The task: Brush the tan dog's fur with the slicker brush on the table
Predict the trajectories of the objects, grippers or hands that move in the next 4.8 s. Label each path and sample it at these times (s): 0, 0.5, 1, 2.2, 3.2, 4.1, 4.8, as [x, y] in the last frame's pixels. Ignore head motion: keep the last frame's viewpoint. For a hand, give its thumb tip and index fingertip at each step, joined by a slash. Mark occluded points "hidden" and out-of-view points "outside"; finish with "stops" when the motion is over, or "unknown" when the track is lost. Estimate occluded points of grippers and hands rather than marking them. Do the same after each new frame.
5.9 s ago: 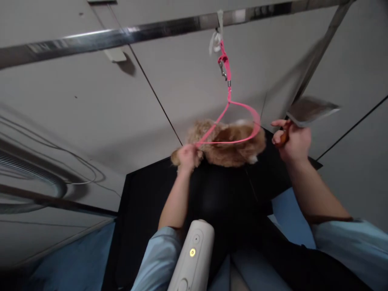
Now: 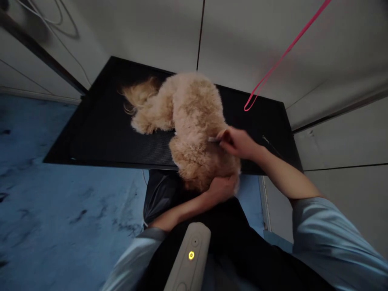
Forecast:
slicker brush with wooden handle: [217, 139] [221, 122] [205, 154] [222, 144] [208, 147] [228, 150] [234, 142]
fluffy tan dog: [198, 128] [196, 132] [193, 134] [190, 132] [192, 133] [193, 130] [193, 128]
left hand: [234, 184]/[234, 180] [224, 190]/[226, 188] [226, 189]/[227, 189] [211, 129]/[207, 130] [212, 131]/[211, 131] [215, 129]/[209, 128] [208, 137]/[209, 125]
right hand: [218, 142]/[218, 138] [219, 129]/[219, 127] [211, 147]/[211, 144] [227, 146]/[227, 147] [221, 149]/[221, 150] [232, 150]/[232, 150] [238, 142]/[237, 144]

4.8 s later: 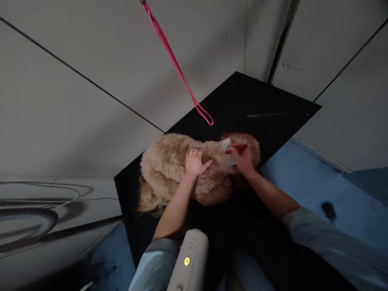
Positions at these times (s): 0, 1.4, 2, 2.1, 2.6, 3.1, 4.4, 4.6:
slicker brush with wooden handle: [230, 150] [219, 164] [239, 148] [225, 161] [248, 140] [221, 169] [257, 143] [227, 160]
left hand: [211, 161]/[203, 150] [204, 149]/[203, 148] [203, 149]/[203, 143] [208, 152]/[208, 146] [210, 165]/[202, 148] [202, 152]/[204, 146] [210, 166]/[206, 146] [207, 165]/[204, 144]
right hand: [232, 148]/[234, 149] [228, 161]/[230, 160] [238, 157]/[240, 156] [239, 158]/[240, 158] [239, 158]/[239, 158] [232, 168]/[232, 170] [245, 164]/[246, 164] [235, 163]/[236, 166]

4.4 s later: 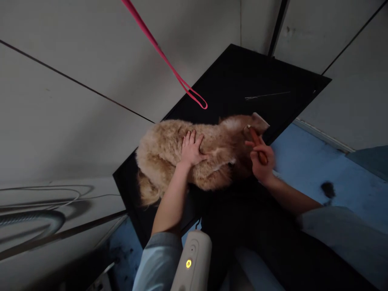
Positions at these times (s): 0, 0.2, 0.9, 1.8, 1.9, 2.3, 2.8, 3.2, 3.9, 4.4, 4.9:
slicker brush with wooden handle: [256, 129] [225, 150] [216, 158] [220, 158] [225, 149] [239, 115] [221, 169] [211, 158] [197, 160] [217, 182] [211, 158]
fluffy tan dog: [194, 154] [193, 154] [194, 153] [190, 157] [190, 158] [190, 158] [189, 168] [188, 171] [184, 184] [184, 175] [185, 171]
left hand: [207, 157]/[202, 136] [205, 156]/[200, 134] [205, 159]/[199, 134] [207, 159]/[211, 142] [209, 161]/[212, 146] [243, 151]/[236, 148] [249, 201]/[247, 200] [249, 202]/[247, 210] [221, 220]/[222, 234] [211, 207]/[216, 210] [204, 204]/[202, 206]
right hand: [244, 153]/[245, 153] [233, 153]/[234, 155] [227, 153]/[229, 154] [233, 152]/[237, 152] [237, 139]/[241, 141] [242, 111]/[247, 113] [213, 159]/[214, 150] [209, 154]/[213, 146] [204, 163]/[208, 157] [217, 170]/[218, 165] [219, 166]/[222, 161]

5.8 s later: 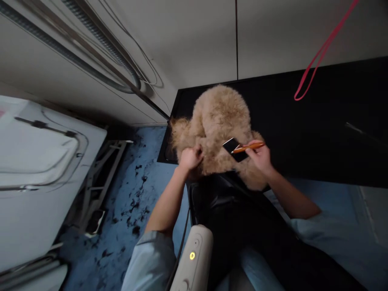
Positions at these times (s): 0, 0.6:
slicker brush with wooden handle: [239, 150] [249, 141]
left hand: [200, 153]/[199, 153] [221, 162]/[214, 154]
right hand: [240, 154]/[243, 152] [252, 138]/[256, 137]

